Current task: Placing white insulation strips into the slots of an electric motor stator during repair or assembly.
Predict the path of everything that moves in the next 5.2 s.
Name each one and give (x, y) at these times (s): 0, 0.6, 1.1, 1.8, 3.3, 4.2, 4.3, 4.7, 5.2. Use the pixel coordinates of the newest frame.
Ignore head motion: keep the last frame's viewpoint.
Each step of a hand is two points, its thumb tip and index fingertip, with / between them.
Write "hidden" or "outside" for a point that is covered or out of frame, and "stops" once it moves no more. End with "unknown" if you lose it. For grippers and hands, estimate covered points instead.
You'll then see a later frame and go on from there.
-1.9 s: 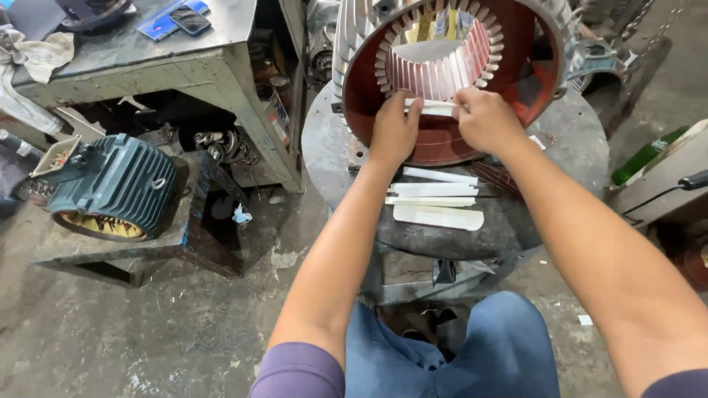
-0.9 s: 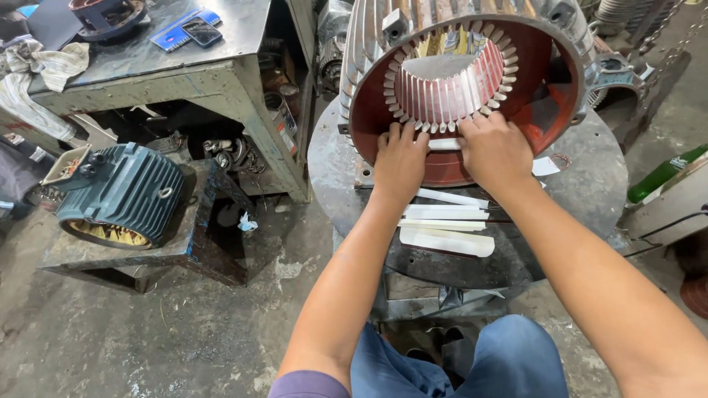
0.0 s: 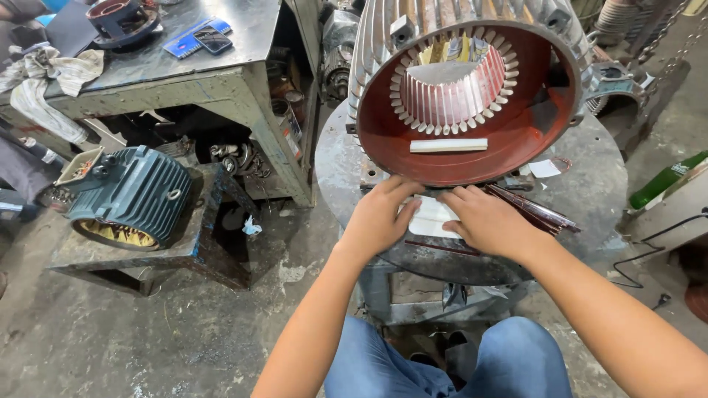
bunch of white insulation strips: (431, 214) (443, 171) (433, 187) (431, 220) (444, 214) stops
left hand: (418, 203)/(424, 190) (443, 182)/(424, 153) (439, 186)/(429, 162) (425, 204)/(426, 200) (433, 145)/(434, 148) (437, 153)/(436, 150) (434, 154)/(437, 153) (431, 148)/(430, 155) (443, 151)/(438, 150)
right hand: (441, 226)/(442, 197) (442, 196)/(437, 174) (444, 215)/(436, 191) (443, 230)/(449, 227) (457, 147)/(460, 144) (459, 155)/(466, 151) (459, 154)/(467, 151) (468, 151)/(472, 149) (466, 146)/(466, 146)

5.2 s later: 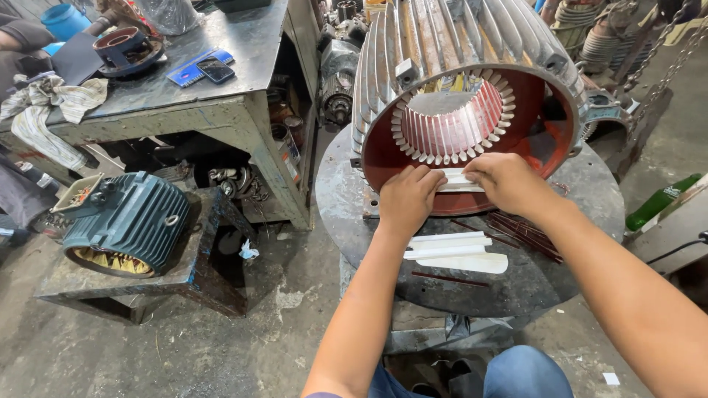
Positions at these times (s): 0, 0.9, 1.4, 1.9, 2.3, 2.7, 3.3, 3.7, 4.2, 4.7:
right hand: (466, 176)/(466, 176) (466, 181)/(463, 179) (459, 180)/(462, 183) (460, 182)/(459, 177) (460, 180)/(461, 182) (460, 181)/(460, 174) (462, 190)/(463, 173) (466, 192)/(465, 179) (457, 191)/(459, 168) (468, 183)/(463, 171)

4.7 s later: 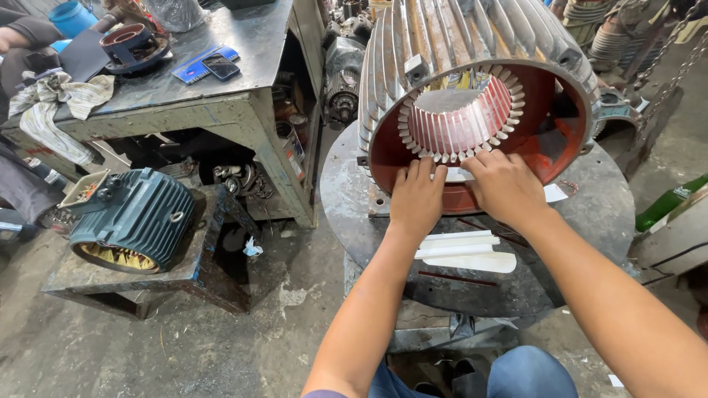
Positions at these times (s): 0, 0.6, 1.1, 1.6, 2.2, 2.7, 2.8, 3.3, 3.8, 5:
narrow white insulation strip: hidden hidden (447, 244) (471, 194) (471, 184) (463, 180) stops
left hand: (441, 183)/(437, 179) (439, 181)/(440, 177) (446, 190)/(449, 187) (461, 194)/(460, 187) (456, 189)/(451, 186) (455, 184)/(451, 184) (452, 180)/(449, 177) (458, 186)/(456, 179) (450, 179)/(447, 174) (452, 181)/(451, 176)
right hand: (475, 182)/(470, 170) (464, 216)/(463, 215) (466, 239)/(470, 238) (487, 197)/(488, 201) (466, 191)/(463, 180) (461, 185)/(460, 177) (465, 183)/(465, 161) (463, 182)/(463, 181) (469, 182)/(466, 177) (469, 183)/(468, 173)

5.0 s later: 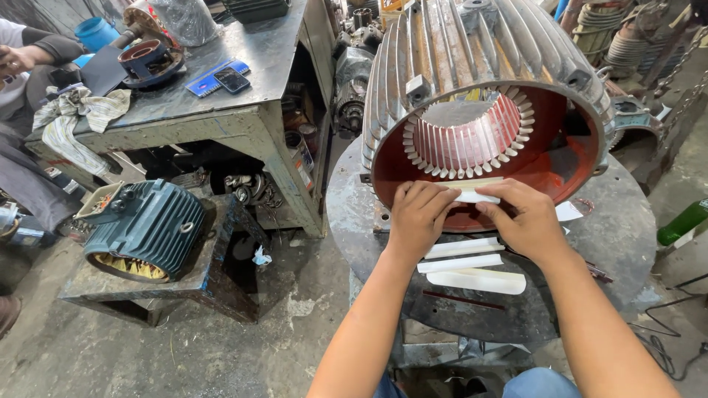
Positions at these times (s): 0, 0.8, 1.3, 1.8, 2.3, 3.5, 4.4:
left hand: (459, 200)/(457, 195) (461, 204)/(458, 206) (458, 198)/(455, 194) (459, 200)/(456, 192) (461, 200)/(454, 192) (441, 198)/(446, 183) (440, 201)/(442, 195)
right hand: (476, 202)/(475, 191) (474, 207)/(474, 208) (479, 199)/(478, 197) (478, 197)/(479, 199) (476, 199)/(475, 200) (470, 201)/(462, 194) (474, 201)/(473, 188)

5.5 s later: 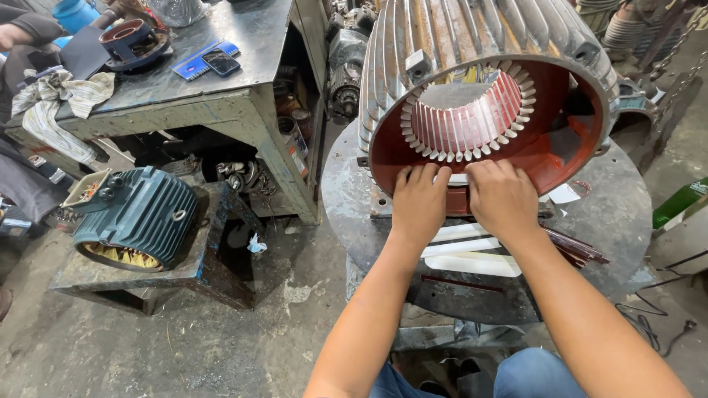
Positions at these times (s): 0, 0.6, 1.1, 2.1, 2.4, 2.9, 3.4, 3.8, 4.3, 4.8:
narrow white insulation strip: hidden hidden hidden hidden hidden (449, 247) (475, 200) (477, 196) (463, 181) (463, 180)
left hand: (440, 186)/(443, 177) (438, 174)/(441, 172) (435, 173)/(438, 175) (434, 173)/(437, 166) (436, 178)/(448, 170) (434, 186)/(453, 182) (448, 190)/(455, 172) (464, 195)/(456, 191) (455, 181)/(447, 181) (455, 183)/(451, 181)
right hand: (475, 182)/(470, 174) (474, 177)/(470, 173) (468, 180)/(468, 170) (475, 178)/(472, 170) (462, 202)/(459, 202) (470, 248)/(478, 246) (501, 207)/(489, 194) (486, 202)/(484, 191) (478, 186)/(476, 179) (480, 181)/(477, 177)

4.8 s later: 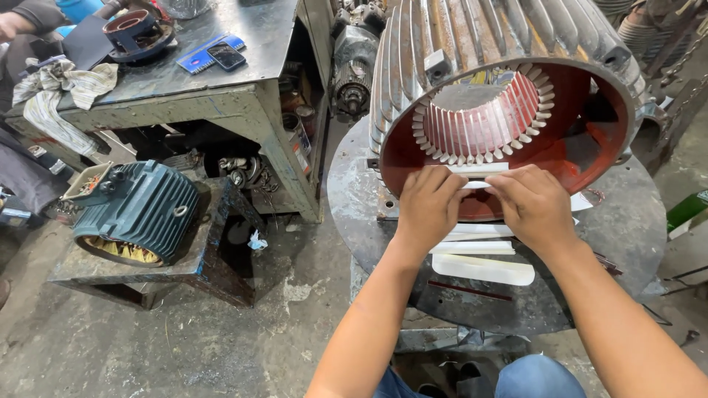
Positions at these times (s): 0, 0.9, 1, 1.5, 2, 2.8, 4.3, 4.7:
narrow white insulation strip: (476, 185) (484, 189) (492, 182) (484, 186) (468, 185) (486, 173) (466, 175) (527, 185)
left hand: (468, 188)/(463, 185) (465, 182)/(468, 171) (455, 178)/(462, 163) (432, 180)/(450, 171) (434, 180)/(450, 172) (433, 187)/(448, 174) (432, 183)/(448, 175) (448, 196)/(457, 183)
right hand: (493, 186)/(490, 182) (496, 188)/(492, 183) (511, 188)/(505, 181) (481, 186)/(485, 185) (465, 187)/(470, 190) (499, 163)/(499, 173) (463, 184)/(470, 180) (538, 190)/(537, 188)

